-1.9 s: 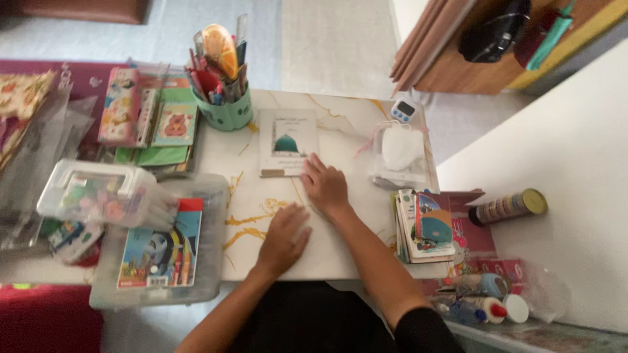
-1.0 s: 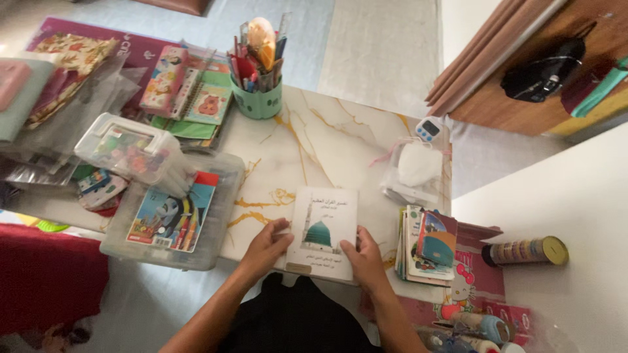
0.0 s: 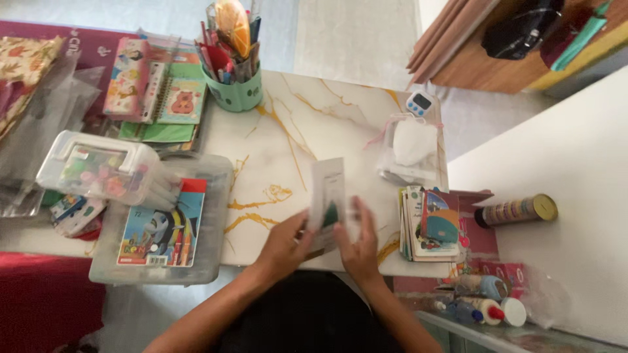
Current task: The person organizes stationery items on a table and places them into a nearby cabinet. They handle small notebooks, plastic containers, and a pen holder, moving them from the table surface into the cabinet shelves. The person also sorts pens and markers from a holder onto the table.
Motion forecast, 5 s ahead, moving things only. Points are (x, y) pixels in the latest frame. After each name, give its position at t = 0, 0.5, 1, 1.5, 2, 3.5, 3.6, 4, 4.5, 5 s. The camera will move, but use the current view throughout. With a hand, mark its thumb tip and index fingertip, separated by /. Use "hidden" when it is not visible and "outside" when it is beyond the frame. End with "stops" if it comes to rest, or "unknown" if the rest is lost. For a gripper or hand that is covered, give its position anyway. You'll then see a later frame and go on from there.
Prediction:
white book with green dome: (328, 204) (342, 202) (351, 217) outside outside outside outside outside outside outside
left hand: (315, 230)/(319, 212) (303, 207)/(306, 187) (313, 252)/(311, 242) (434, 331)/(440, 308) outside outside outside outside outside (462, 324)/(462, 311)
right hand: (337, 226)/(355, 199) (368, 223)/(362, 206) (353, 256)/(378, 238) outside outside outside outside outside outside outside

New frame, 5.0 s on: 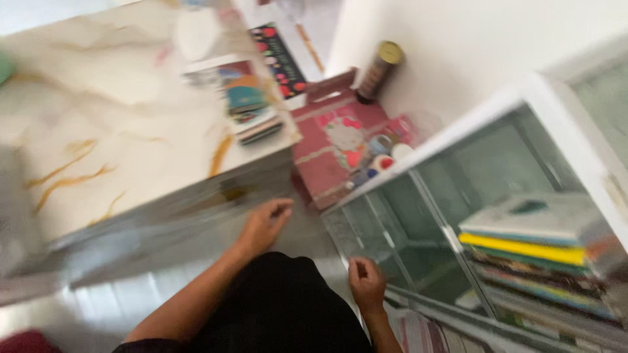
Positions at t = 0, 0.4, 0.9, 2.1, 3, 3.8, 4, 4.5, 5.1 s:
white face masks with plastic wrapper: (201, 41) (201, 41) (201, 41) (220, 60) (57, 96) (222, 220) (272, 239) (361, 228) hidden
small maroon, orange and teal booklet: (240, 88) (240, 88) (226, 100) (244, 113) stops
left hand: (288, 213)/(289, 203) (186, 162)/(186, 152) (166, 152)/(168, 143) (206, 73)/(207, 79) (42, 108)/(61, 65) (217, 189)/(254, 176) (264, 205)/(290, 200) (353, 217)/(370, 210) (351, 179)/(366, 170)
right hand: (352, 260)/(354, 261) (283, 186)/(291, 180) (243, 98)/(249, 109) (232, 54)/(240, 65) (128, 131)/(132, 106) (266, 232)/(277, 215) (311, 246)/(317, 223) (386, 231)/(381, 214) (510, 168)/(493, 160)

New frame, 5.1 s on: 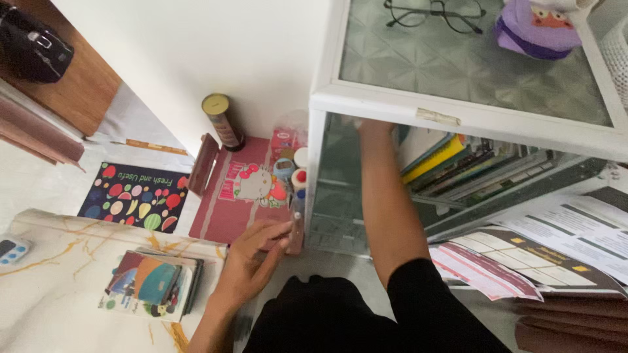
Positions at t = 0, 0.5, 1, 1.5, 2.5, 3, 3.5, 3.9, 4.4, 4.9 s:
small maroon, orange and teal booklet: (147, 278) (147, 278) (147, 278) (147, 278) (174, 233) (207, 212) (142, 284) (60, 304) (50, 332) (50, 332)
white and blue cartoon booklet: (140, 294) (140, 294) (140, 294) (140, 294) (178, 246) (202, 226) (135, 298) (63, 347) outside outside
pink notebook: hidden hidden hidden hidden hidden (77, 298) (77, 298) (77, 298) (77, 298) (164, 248)
left hand: (284, 244)/(288, 224) (276, 247)/(280, 229) (280, 259)/(284, 231) (267, 271)/(267, 247) (181, 278)/(156, 267) (171, 282)/(160, 267) (116, 320)/(111, 310) outside outside (159, 289)/(129, 278)
right hand: (396, 81)/(380, 83) (376, 53)/(367, 57) (371, 87)/(369, 92) (392, 113)/(397, 110) (187, 229)/(195, 218) (224, 208)/(230, 194) (167, 272)/(164, 254) (69, 296)/(72, 284) (64, 317)/(61, 292) (192, 228)/(192, 216)

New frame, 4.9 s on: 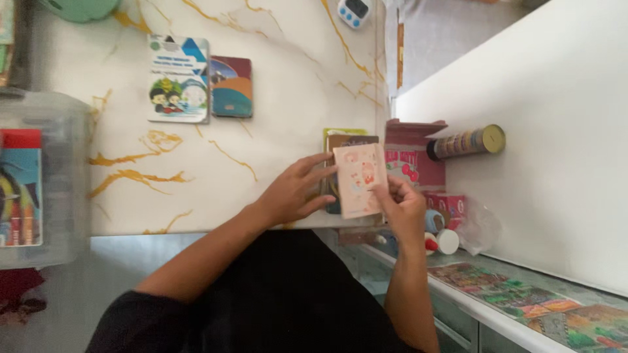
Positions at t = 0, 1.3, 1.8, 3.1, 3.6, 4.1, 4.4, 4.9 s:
pink notebook: (360, 179) (274, 85) stops
dark blue and gold book: (337, 145) (360, 172) (395, 142) (334, 81) stops
pale green mosque booklet: hidden hidden (352, 173) (386, 186) (168, 176) (167, 165) (163, 174) (163, 174)
white and blue cartoon booklet: hidden hidden hidden (350, 162) (339, 157) (333, 160) (293, 168) (268, 174)
lime green booklet with brown frame: (343, 131) (343, 131) (343, 131) (343, 131) (343, 131) (316, 165) (299, 175) (313, 179)
left hand: (329, 200)/(333, 167) (334, 222)/(337, 161) (340, 212)/(336, 170) (326, 204)/(330, 171) (149, 181)/(145, 172) (186, 195)/(187, 170) (259, 192)/(267, 176) (248, 176)/(246, 172)
right hand: (376, 188)/(381, 178) (365, 173)/(373, 162) (407, 145)/(407, 135) (399, 190)/(404, 182) (305, 179)/(330, 161) (333, 188)/(340, 170) (282, 199)/(289, 176) (311, 190)/(332, 167)

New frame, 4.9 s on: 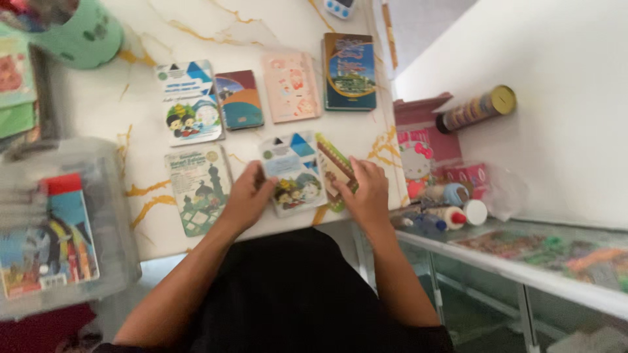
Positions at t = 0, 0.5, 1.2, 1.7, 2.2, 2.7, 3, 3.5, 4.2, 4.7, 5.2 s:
white and blue cartoon booklet: (293, 174) (256, 185) (277, 149) (304, 198) hidden hidden hidden hidden hidden hidden hidden
lime green booklet with brown frame: (336, 172) (359, 163) (293, 186) (309, 190) (288, 180) (296, 203) (359, 240) (507, 288) (533, 280) (532, 274) (537, 279)
left hand: (275, 179)/(271, 176) (238, 183)/(239, 172) (271, 190)/(268, 172) (282, 198)/(287, 185) (265, 191)/(266, 175) (280, 206)/(287, 198) (356, 245)/(363, 238) (508, 303)/(523, 283) (550, 283)/(555, 267) (560, 282)/(564, 270) (572, 282)/(560, 274)
right hand: (336, 182)/(352, 156) (383, 167)/(383, 147) (311, 166)/(330, 120) (308, 193)/(313, 186) (291, 190)/(294, 175) (308, 239)/(312, 218) (361, 284)/(366, 266) (502, 330)/(502, 311) (525, 322)/(545, 312) (516, 319)/(536, 300) (524, 326)/(546, 307)

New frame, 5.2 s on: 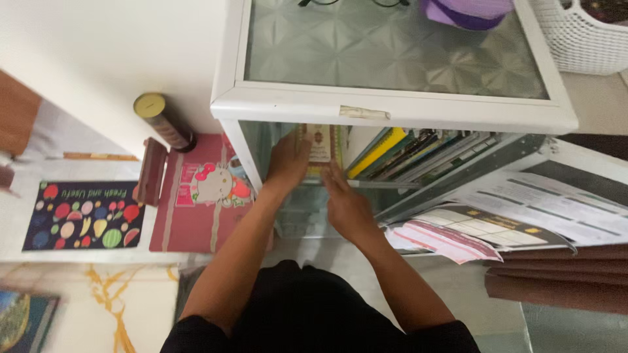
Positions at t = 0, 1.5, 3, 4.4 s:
left hand: (307, 138)/(308, 135) outside outside outside
right hand: (334, 200)/(326, 169) outside outside outside

